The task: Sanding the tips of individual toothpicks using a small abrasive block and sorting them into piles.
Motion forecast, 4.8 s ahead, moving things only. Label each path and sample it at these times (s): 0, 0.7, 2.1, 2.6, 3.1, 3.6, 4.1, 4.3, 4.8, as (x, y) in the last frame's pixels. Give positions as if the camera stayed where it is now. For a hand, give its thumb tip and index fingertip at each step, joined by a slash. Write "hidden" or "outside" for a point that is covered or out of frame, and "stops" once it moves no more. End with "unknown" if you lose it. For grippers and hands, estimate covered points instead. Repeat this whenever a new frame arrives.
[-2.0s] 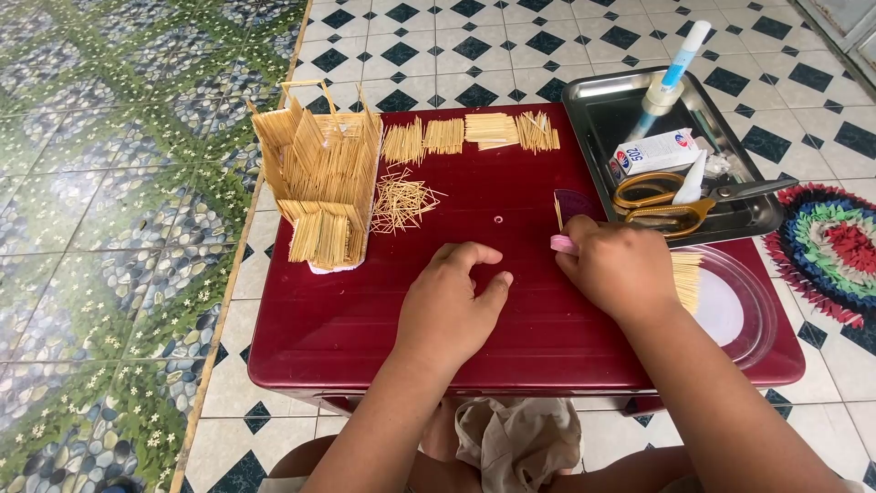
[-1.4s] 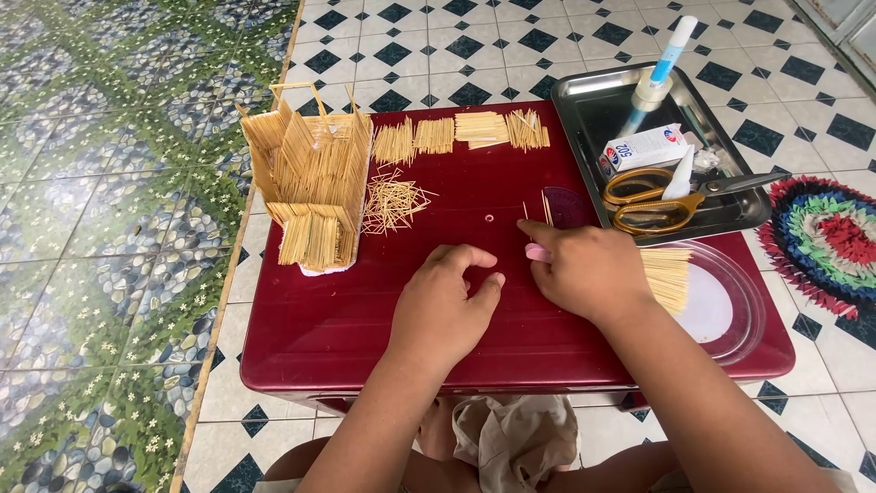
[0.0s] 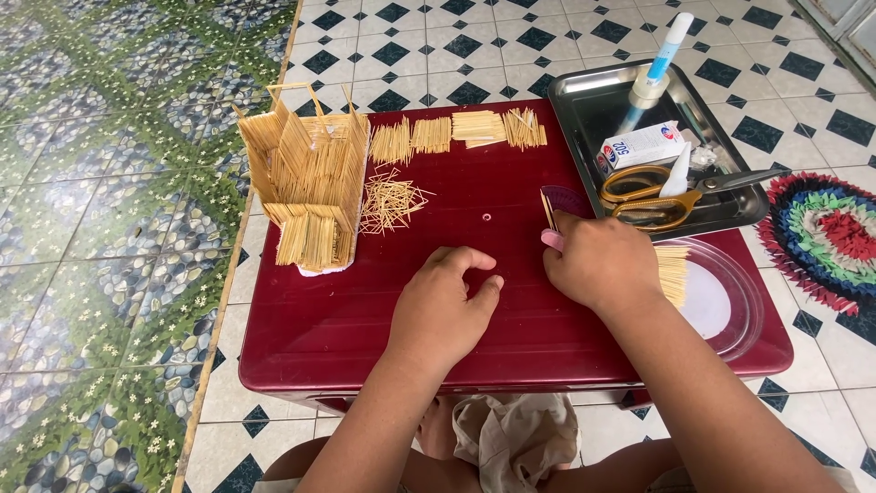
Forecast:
pink abrasive block: (552, 238) (674, 247) (578, 256) (560, 278) (551, 271) (525, 283) (549, 249) (518, 287) (522, 279)
wooden toothpick: hidden hidden (536, 258) (508, 275) (500, 281) (513, 283) (509, 284) stops
left hand: (489, 285)/(487, 269) (490, 281)/(483, 268) (515, 276)/(518, 267) (507, 271)/(513, 268) (500, 270)/(507, 280) (513, 297)/(510, 294) (505, 297)/(507, 295) (509, 299)/(510, 300) (502, 291)/(510, 302)
right hand: (555, 255)/(561, 224) (670, 281)/(687, 273) (547, 273)/(536, 274) (571, 274)/(539, 269) (569, 260)/(540, 268) (546, 282)/(535, 299) (567, 252)/(551, 273) (537, 288)/(530, 306) (542, 278)/(534, 297)

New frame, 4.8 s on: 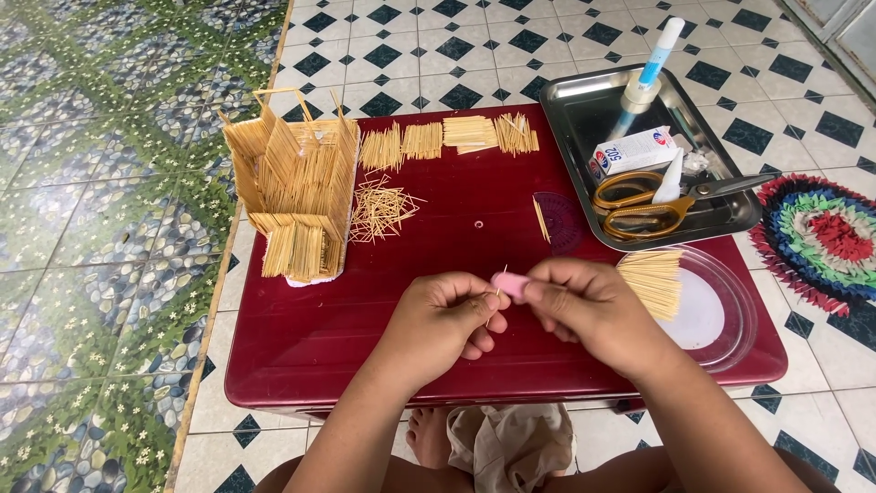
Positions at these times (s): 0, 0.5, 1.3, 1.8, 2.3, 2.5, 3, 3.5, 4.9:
pink abrasive block: (513, 285) (521, 277) (512, 283) (509, 290) (530, 263) (507, 286) (509, 290) (512, 291) (552, 299)
left hand: (493, 298)/(501, 308) (485, 295)/(502, 307) (490, 289)/(492, 293) (505, 306)/(504, 304) (499, 299)/(502, 299) (501, 302)/(505, 306) (491, 292)/(504, 312) (495, 289)/(507, 307) (511, 302)/(511, 308)
right hand: (533, 284)/(526, 303) (539, 276)/(529, 295) (530, 284)/(512, 301) (527, 288)/(522, 315) (547, 262)/(538, 285) (524, 285)/(518, 305) (523, 289)/(520, 311) (530, 291)/(525, 311) (508, 346)/(507, 262)

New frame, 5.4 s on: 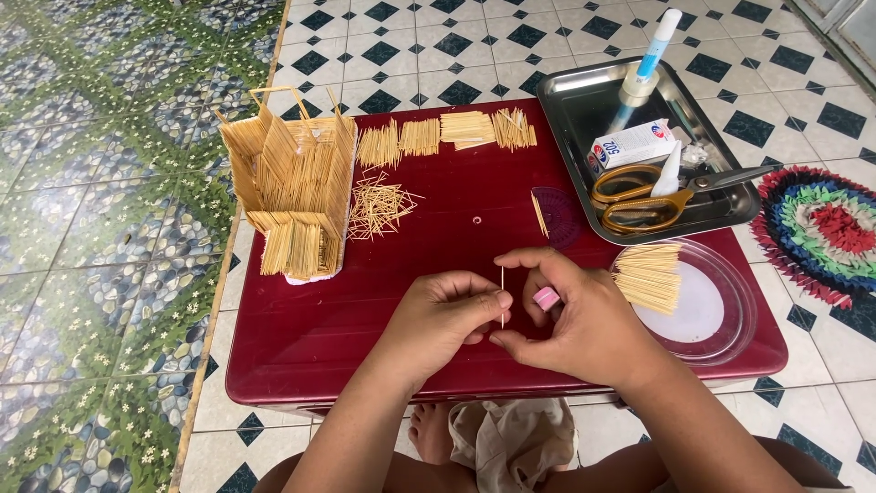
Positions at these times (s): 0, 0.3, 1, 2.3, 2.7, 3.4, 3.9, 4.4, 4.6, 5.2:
pink abrasive block: (546, 297) (542, 299) (544, 298) (542, 300) (552, 287) (549, 284) (647, 255) (655, 265) (659, 264) (557, 274)
wooden toothpick: (502, 297) (500, 298) (503, 295) (502, 295) (468, 282) (470, 282) (473, 302) (473, 302) (473, 302) hidden
left hand: (506, 298)/(508, 305) (500, 297)/(509, 304) (508, 300)/(506, 306) (510, 303)/(503, 308) (470, 292)/(464, 291) (473, 293)/(459, 288) (475, 279)/(463, 283) (470, 274)/(471, 277) (469, 273)/(471, 275) (504, 289)/(508, 281)
right hand: (505, 346)/(501, 267) (504, 346)/(500, 269) (506, 344)/(504, 265) (505, 344)/(503, 266) (520, 323)/(516, 250) (525, 302)/(517, 257) (638, 268)/(653, 279) (655, 286)/(670, 280) (654, 275)/(673, 278) (524, 293)/(518, 290)

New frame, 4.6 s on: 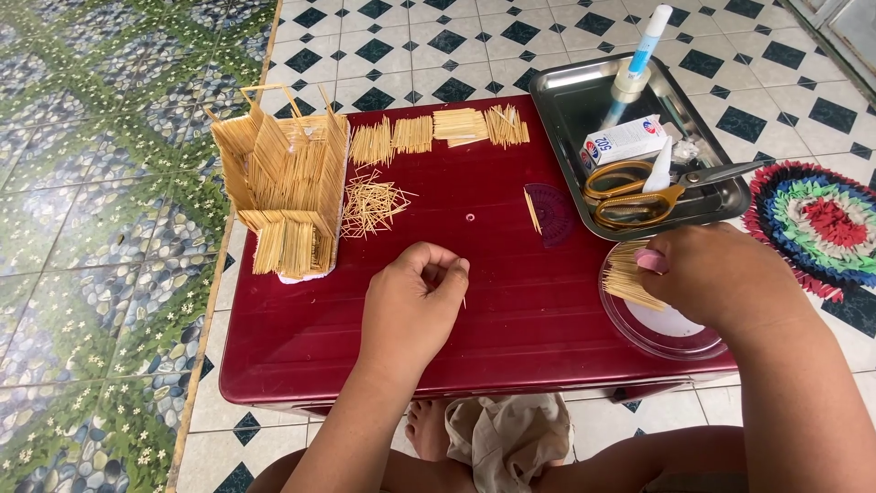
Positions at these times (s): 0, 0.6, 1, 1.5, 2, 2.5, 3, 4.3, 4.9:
pink abrasive block: (650, 259) (548, 271) (536, 274) (509, 281) (521, 267) (534, 237) (511, 275) (504, 280) (510, 277)
wooden toothpick: hidden (503, 283) (479, 275) (496, 280) (493, 277) (495, 281) (496, 285) (482, 274) (499, 285)
left hand: (459, 271)/(461, 274) (495, 287)/(499, 279) (478, 277)/(480, 270) (496, 291)/(494, 289) (482, 283)/(493, 289) (487, 289)/(496, 296) (496, 295)/(495, 295) (486, 277)/(488, 288) (502, 300)/(500, 298)
right hand: (646, 270)/(664, 273) (514, 290)/(509, 288) (537, 274)/(516, 273) (525, 287)/(515, 297) (535, 272)/(527, 284) (547, 247)/(533, 261) (524, 279)/(517, 291) (515, 287)/(502, 297) (519, 279)/(511, 295)

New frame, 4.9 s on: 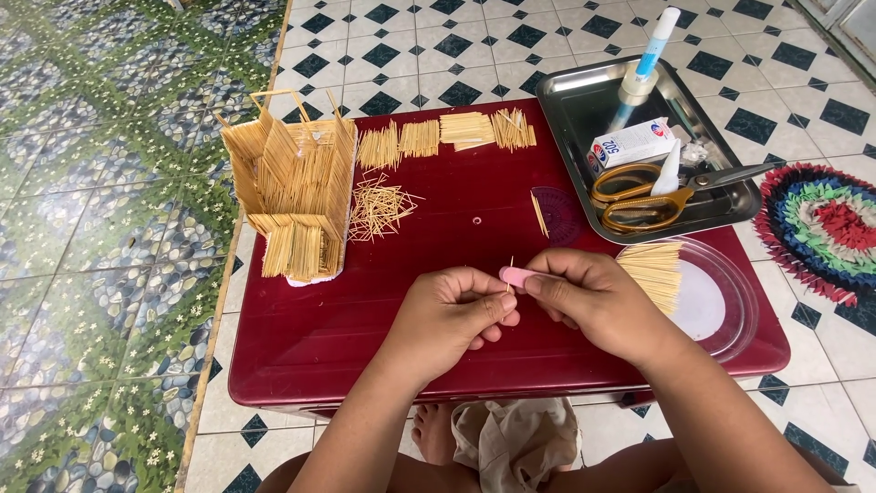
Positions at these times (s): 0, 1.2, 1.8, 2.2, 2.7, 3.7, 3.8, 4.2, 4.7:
pink abrasive block: (519, 278) (517, 286) (523, 274) (531, 250) (536, 288) stops
left hand: (511, 301)/(508, 299) (510, 304)/(507, 298) (501, 296)/(503, 297) (499, 298)/(507, 299) (498, 287)/(509, 291) (509, 294)/(506, 299) (507, 293)/(507, 299) (512, 296)/(504, 298) (501, 294)/(507, 299)
right hand: (528, 280)/(519, 297) (527, 291)/(519, 303) (534, 279)/(525, 295) (539, 263)/(526, 265) (505, 341)/(505, 246) (510, 335)/(506, 259) stops

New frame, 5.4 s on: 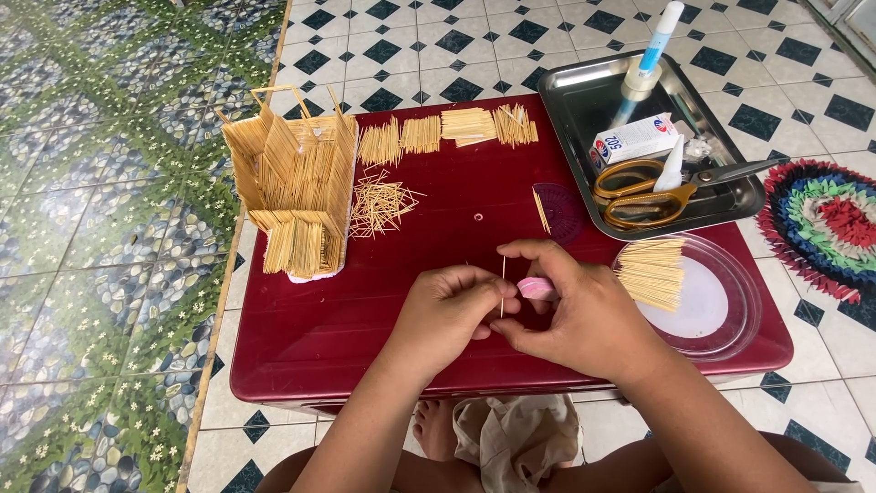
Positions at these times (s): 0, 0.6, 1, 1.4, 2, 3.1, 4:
pink abrasive block: (535, 289) (534, 288) (535, 288) (539, 284) (539, 280) (661, 255) (548, 264)
wooden toothpick: (502, 288) (502, 287) (504, 287) (453, 273) (461, 280) (466, 293) hidden
left hand: (500, 289)/(508, 296) (509, 288)/(504, 294) (513, 290)/(507, 295) (450, 283)/(447, 284) (455, 287)/(453, 284) (460, 274)/(462, 270) (500, 272)/(507, 272)
right hand: (509, 332)/(506, 253) (511, 333)/(506, 255) (512, 334)/(507, 255) (514, 325)/(508, 250) (529, 302)/(513, 255) (658, 275)/(672, 269) (526, 280)/(518, 274)

